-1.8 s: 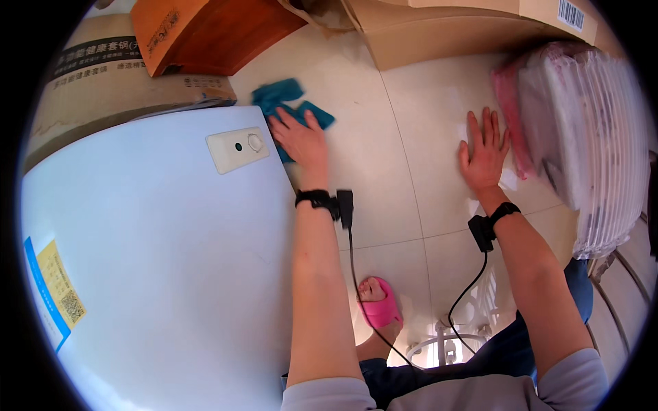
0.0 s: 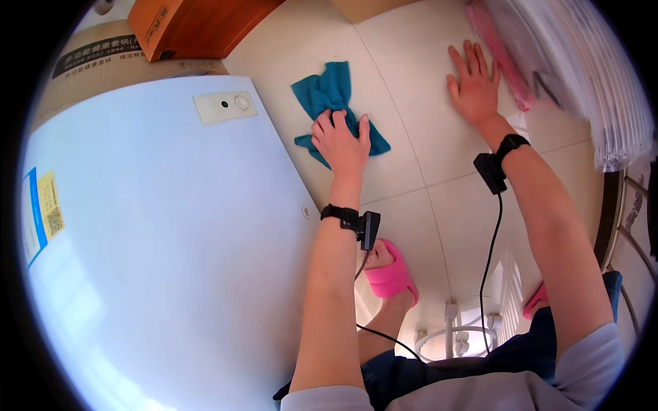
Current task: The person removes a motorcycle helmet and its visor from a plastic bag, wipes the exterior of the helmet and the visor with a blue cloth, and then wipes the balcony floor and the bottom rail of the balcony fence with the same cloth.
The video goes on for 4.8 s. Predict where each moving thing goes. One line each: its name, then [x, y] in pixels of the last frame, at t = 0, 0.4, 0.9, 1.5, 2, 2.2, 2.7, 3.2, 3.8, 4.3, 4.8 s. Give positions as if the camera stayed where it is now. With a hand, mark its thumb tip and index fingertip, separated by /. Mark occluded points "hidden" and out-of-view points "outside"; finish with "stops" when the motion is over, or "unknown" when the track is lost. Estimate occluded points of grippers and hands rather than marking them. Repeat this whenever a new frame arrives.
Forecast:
teal blue cleaning cloth: [336, 115] [309, 113] [302, 103] [303, 101] [309, 107] [313, 117] [468, 191] [401, 198] [388, 200] [464, 172] [479, 177]
left hand: [359, 118]/[337, 107] [301, 94]/[277, 87] [294, 85]/[272, 86] [296, 80]/[275, 84] [310, 88]/[282, 84] [321, 97]/[295, 87] [489, 189]/[494, 168] [417, 191]/[395, 177] [398, 188]/[379, 181] [473, 173]/[483, 154] [489, 181]/[499, 165]
right hand: [452, 77]/[453, 48] [385, 100]/[359, 53] [391, 98]/[361, 57] [393, 104]/[362, 56] [391, 102]/[362, 56] [388, 99]/[360, 56] [501, 172]/[512, 140] [513, 212]/[533, 173] [525, 225]/[545, 197] [527, 215]/[550, 184] [522, 219]/[547, 187]

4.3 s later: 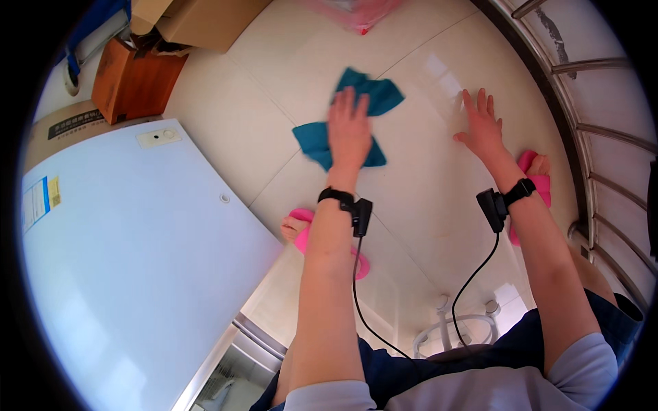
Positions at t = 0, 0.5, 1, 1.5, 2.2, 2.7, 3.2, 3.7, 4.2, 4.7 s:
teal blue cleaning cloth: [347, 120] [365, 118] [320, 108] [339, 132] [410, 207] [464, 264] [341, 217] [460, 174] [389, 58] [520, 102]
left hand: [360, 118]/[356, 95] [382, 119]/[383, 98] [331, 101]/[325, 84] [361, 132]/[358, 109] [400, 204]/[390, 187] [472, 276]/[448, 237] [339, 217]/[313, 214] [456, 203]/[462, 182] [407, 79]/[388, 60] [512, 123]/[517, 115]
right hand: [459, 141]/[465, 94] [459, 149]/[466, 100] [459, 151]/[465, 101] [456, 149]/[463, 100] [474, 196]/[461, 182] [469, 227]/[464, 220] [507, 182]/[508, 173] [521, 172]/[543, 151] [508, 190]/[539, 153] [507, 192]/[537, 156]

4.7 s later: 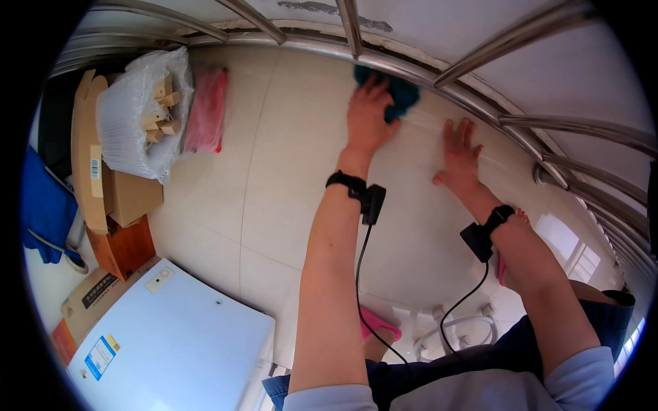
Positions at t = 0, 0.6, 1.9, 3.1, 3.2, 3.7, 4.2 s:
teal blue cleaning cloth: [386, 90] [315, 43] [355, 143] [454, 261] [450, 260] [357, 256] [486, 209]
left hand: [391, 118]/[388, 107] [337, 67]/[319, 34] [368, 162]/[357, 136] [444, 268]/[445, 254] [442, 267]/[441, 255] [366, 253]/[343, 249] [470, 219]/[484, 208]
right hand: [437, 181]/[449, 124] [430, 175]/[442, 117] [462, 206]/[481, 183] [476, 266]/[479, 252] [483, 268]/[486, 254] [511, 244]/[518, 230] [508, 232]/[541, 215]

